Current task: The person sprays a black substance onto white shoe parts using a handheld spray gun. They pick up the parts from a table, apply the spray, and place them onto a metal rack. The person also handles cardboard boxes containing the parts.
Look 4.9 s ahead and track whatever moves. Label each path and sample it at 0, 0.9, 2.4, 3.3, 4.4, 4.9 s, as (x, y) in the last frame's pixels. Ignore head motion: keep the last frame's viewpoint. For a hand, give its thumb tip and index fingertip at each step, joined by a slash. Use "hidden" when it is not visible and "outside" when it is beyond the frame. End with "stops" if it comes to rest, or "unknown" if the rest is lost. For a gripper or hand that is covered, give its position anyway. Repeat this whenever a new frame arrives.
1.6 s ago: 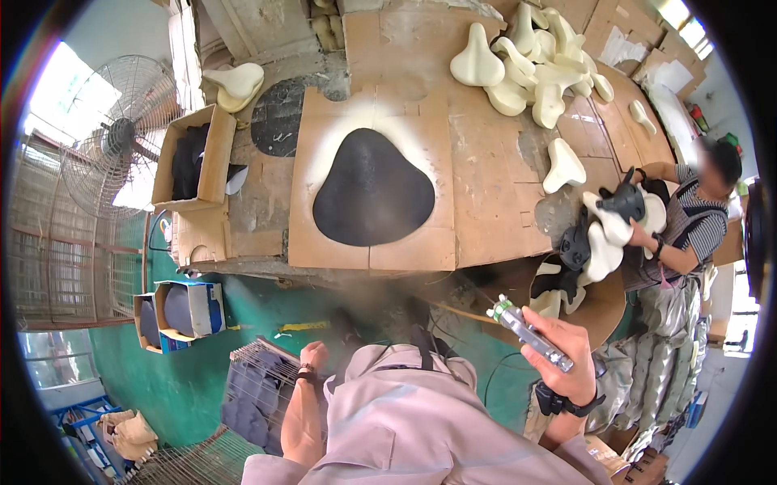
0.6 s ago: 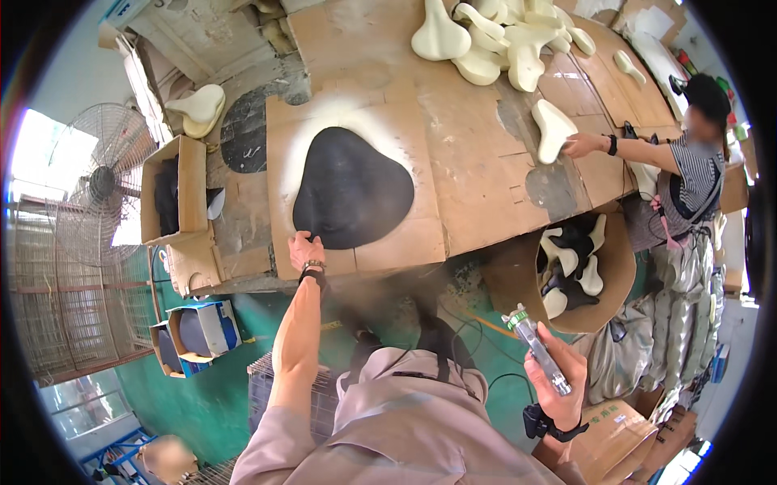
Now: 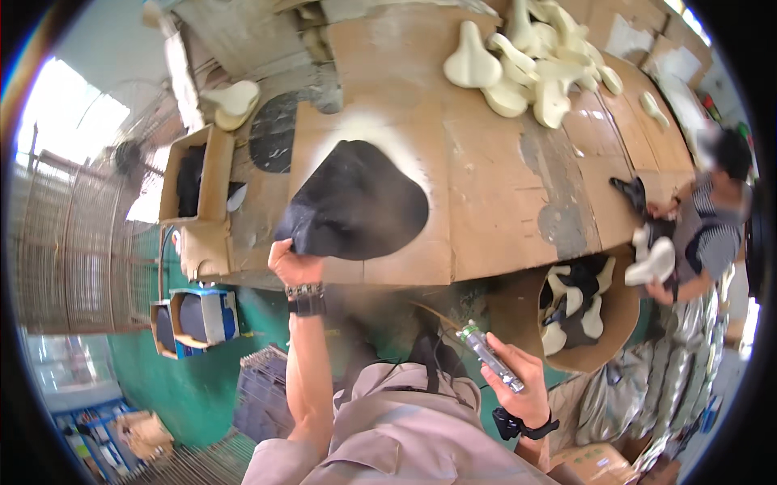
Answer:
handheld metal spray gun: (488, 355) outside outside (508, 345) (518, 342) (480, 354)
black saddle cover sheet: (358, 206) outside (422, 481) stops
left hand: (288, 239)/(294, 223) outside (430, 453)/(433, 449) (342, 389)/(342, 385) (328, 362)/(326, 358) (329, 380)/(331, 378)
right hand: (488, 373)/(492, 336) outside/(369, 482) outside/(376, 479) (505, 361)/(511, 325) (513, 359)/(522, 324) (484, 373)/(481, 333)

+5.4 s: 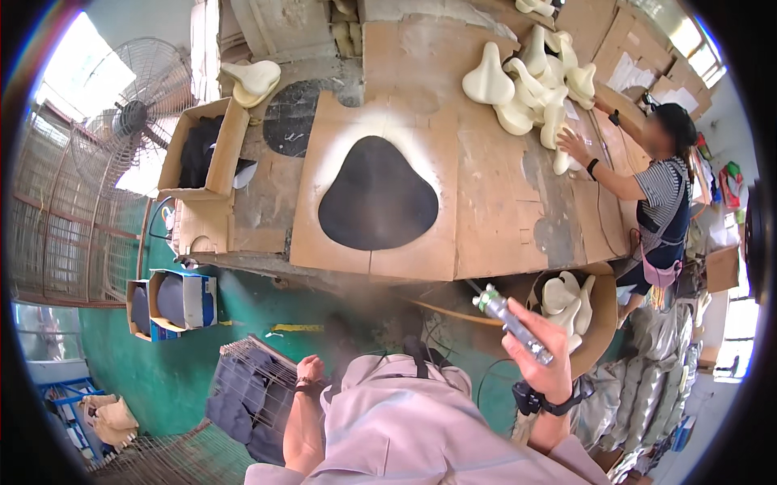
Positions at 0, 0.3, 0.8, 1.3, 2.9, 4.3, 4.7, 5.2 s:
handheld metal spray gun: (510, 323) (518, 341) (496, 355) (528, 361) (415, 444) (372, 439) (430, 417) (534, 339)
black saddle cover sheet: (378, 200) (378, 200) (378, 200) (384, 197) outside (364, 438) (351, 452) hidden
left hand: (317, 358)/(317, 356) (314, 358)/(319, 356) (309, 312)/(307, 307) (335, 240)/(325, 230) outside (406, 448)/(413, 447) (370, 427)/(366, 423) (335, 391)/(333, 385)
right hand: (509, 341)/(515, 302) (518, 351)/(523, 316) (500, 366)/(503, 332) (519, 374)/(531, 343) (429, 450)/(397, 438) (380, 444)/(360, 431) (438, 425)/(417, 404) (528, 353)/(537, 320)

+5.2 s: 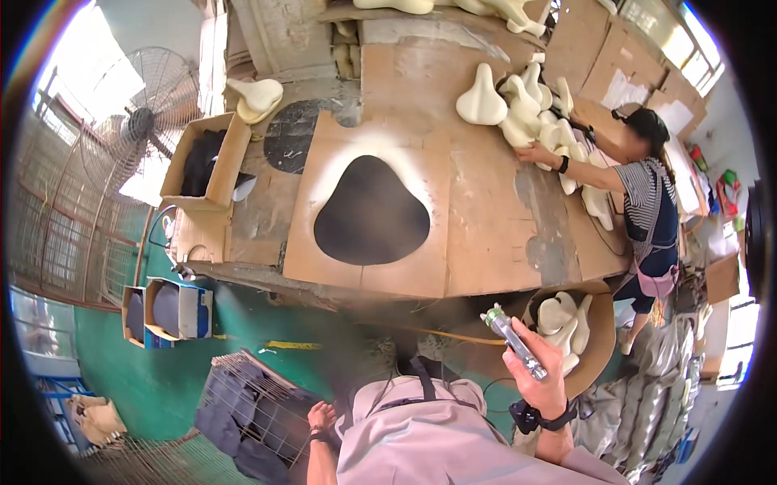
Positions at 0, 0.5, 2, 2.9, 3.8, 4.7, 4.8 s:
handheld metal spray gun: (514, 341) (456, 327) (465, 334) (485, 338) (493, 348) (460, 307) (441, 304)
black saddle cover sheet: (370, 216) (370, 216) (370, 216) (370, 216) (370, 216) (370, 187) (365, 174)
left hand: (323, 404)/(321, 399) (301, 393)/(305, 391) (302, 388)/(302, 386) (296, 373)/(301, 370) (309, 272)/(302, 263) (326, 199)/(330, 196) (330, 176)/(333, 172)
right hand: (508, 356)/(515, 322) (464, 345)/(465, 308) (473, 354)/(476, 318) (488, 362)/(492, 324) (490, 370)/(499, 339) (462, 340)/(465, 305) (446, 337)/(450, 302)

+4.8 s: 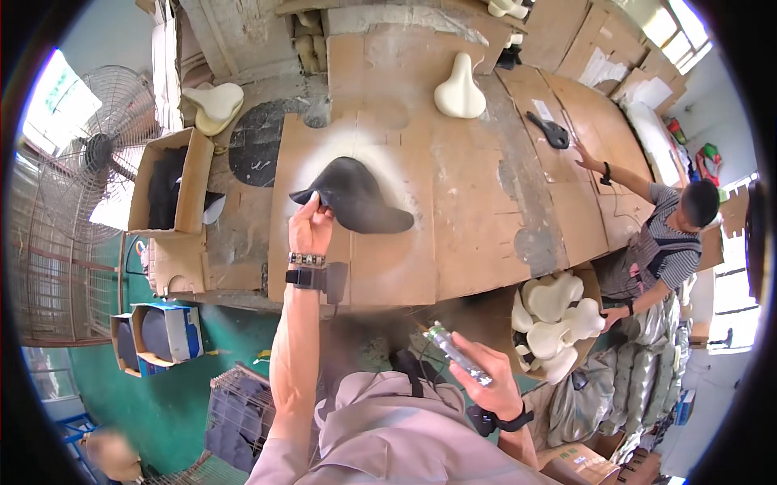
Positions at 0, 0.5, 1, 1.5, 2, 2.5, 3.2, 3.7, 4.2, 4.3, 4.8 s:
handheld metal spray gun: (456, 353) (344, 337) (247, 185) (240, 218) (240, 218) (240, 218) (240, 218) (240, 218) (240, 218) (240, 218) hidden
black saddle cover sheet: (353, 196) (205, 242) (152, 349) (222, 418) (267, 462) (294, 436) (294, 436) (294, 436) hidden hidden hidden
left hand: (313, 196)/(316, 192) (183, 274)/(185, 237) (162, 388)/(155, 363) (231, 445)/(227, 438) (287, 466)/(284, 465) (322, 424)/(327, 428) (321, 426)/(326, 424) (287, 427)/(287, 423) (255, 427)/(256, 422) (258, 425)/(258, 420) (239, 418)/(241, 416)
right hand: (457, 369)/(460, 336) (362, 353)/(366, 320) (263, 203)/(260, 178) (307, 344)/(296, 337) (317, 316)/(314, 309) (309, 343)/(307, 331) (320, 361)/(321, 348) (282, 365)/(284, 351) (262, 368)/(263, 356) (254, 368)/(256, 356) (157, 314)/(151, 308)

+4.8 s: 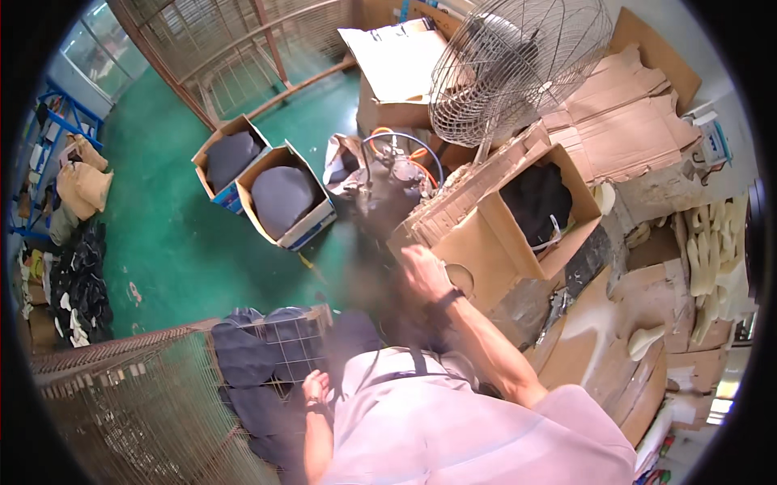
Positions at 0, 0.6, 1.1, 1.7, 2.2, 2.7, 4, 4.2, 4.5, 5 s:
left hand: (321, 375)/(318, 369) (291, 319)/(292, 318) (254, 265)/(253, 264) (259, 245)/(258, 247) (259, 244)/(257, 241) (281, 210)/(287, 214) (261, 246)/(259, 243) stops
right hand: (408, 267)/(406, 253) (420, 252)/(418, 229) (402, 225)/(404, 218) (319, 202)/(321, 202) (298, 137)/(304, 141) (303, 161)/(310, 163) (306, 177)/(308, 174) (298, 183)/(302, 174) (295, 186)/(301, 177) (297, 182)/(297, 172)

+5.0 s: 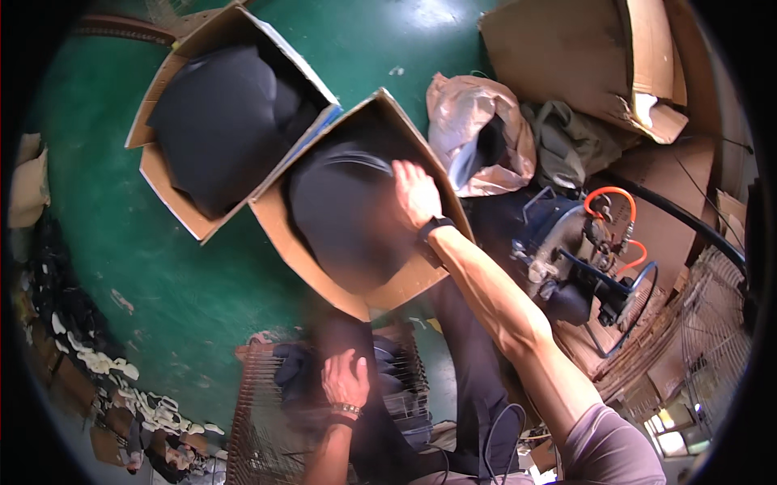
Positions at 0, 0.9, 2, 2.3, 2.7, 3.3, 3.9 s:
blue cardboard box of black sheets: (227, 121) (227, 121) (227, 121) (226, 116) (239, 118) (311, 16) (343, 29)
left hand: (364, 361)/(355, 352) (287, 324)/(284, 314) (138, 184)/(167, 188) (164, 159)/(183, 153) unknown
right hand: (404, 191)/(402, 166) (436, 353)/(442, 334) (225, 267)/(251, 256) (224, 218)/(237, 217) (220, 233)/(220, 231) (281, 111)/(298, 111) (394, 315)/(411, 330)

